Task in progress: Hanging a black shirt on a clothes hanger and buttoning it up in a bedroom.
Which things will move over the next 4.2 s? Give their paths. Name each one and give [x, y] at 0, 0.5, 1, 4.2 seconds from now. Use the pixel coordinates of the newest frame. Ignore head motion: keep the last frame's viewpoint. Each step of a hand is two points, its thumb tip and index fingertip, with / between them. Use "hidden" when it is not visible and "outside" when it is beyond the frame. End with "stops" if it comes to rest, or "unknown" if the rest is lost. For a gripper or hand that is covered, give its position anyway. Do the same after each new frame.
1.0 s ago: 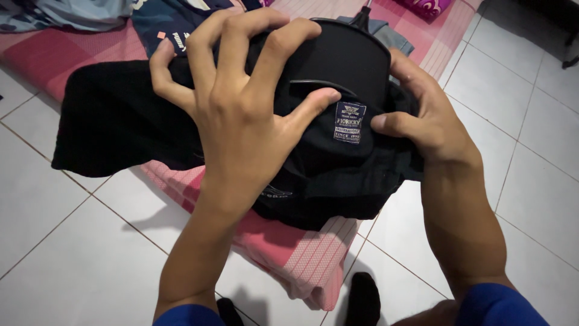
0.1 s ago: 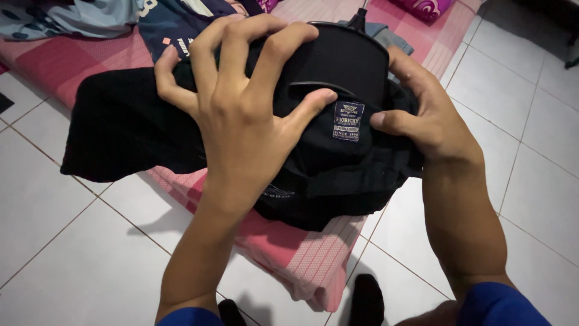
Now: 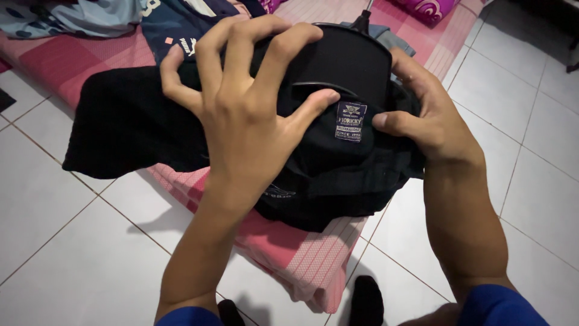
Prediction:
black shirt: [306, 168] [309, 168] [342, 105] hidden
left hand: [330, 97]/[304, 42] [330, 99]/[306, 44] [182, 38]/[141, 30] unknown
right hand: [382, 123]/[362, 64] [382, 122]/[363, 61] [469, 50]/[489, 19] unknown

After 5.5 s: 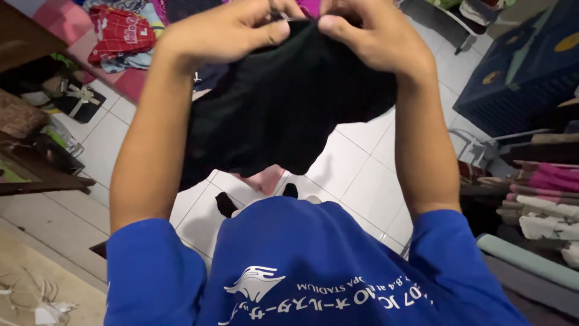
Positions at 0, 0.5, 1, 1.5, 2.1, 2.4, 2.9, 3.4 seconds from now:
black shirt: [285, 95] [325, 99] [323, 86] [323, 105] [364, 144] [369, 114] [456, 127] hidden
black clothes hanger: [282, 18] [339, 18] [366, 42] hidden hidden hidden hidden hidden
left hand: [288, 26]/[299, 22] [255, 74]/[252, 66] [274, 81]/[269, 80] [274, 118]/[269, 119] [268, 164]/[269, 141] [346, 192]/[354, 164] [344, 190]/[359, 169] [452, 114]/[485, 84]
right hand: [324, 27]/[329, 30] [389, 16]/[395, 27] [407, 26]/[416, 9] [388, 46]/[393, 38] [469, 83]/[469, 86] [469, 62]/[464, 74] [518, 97]/[506, 105] unknown

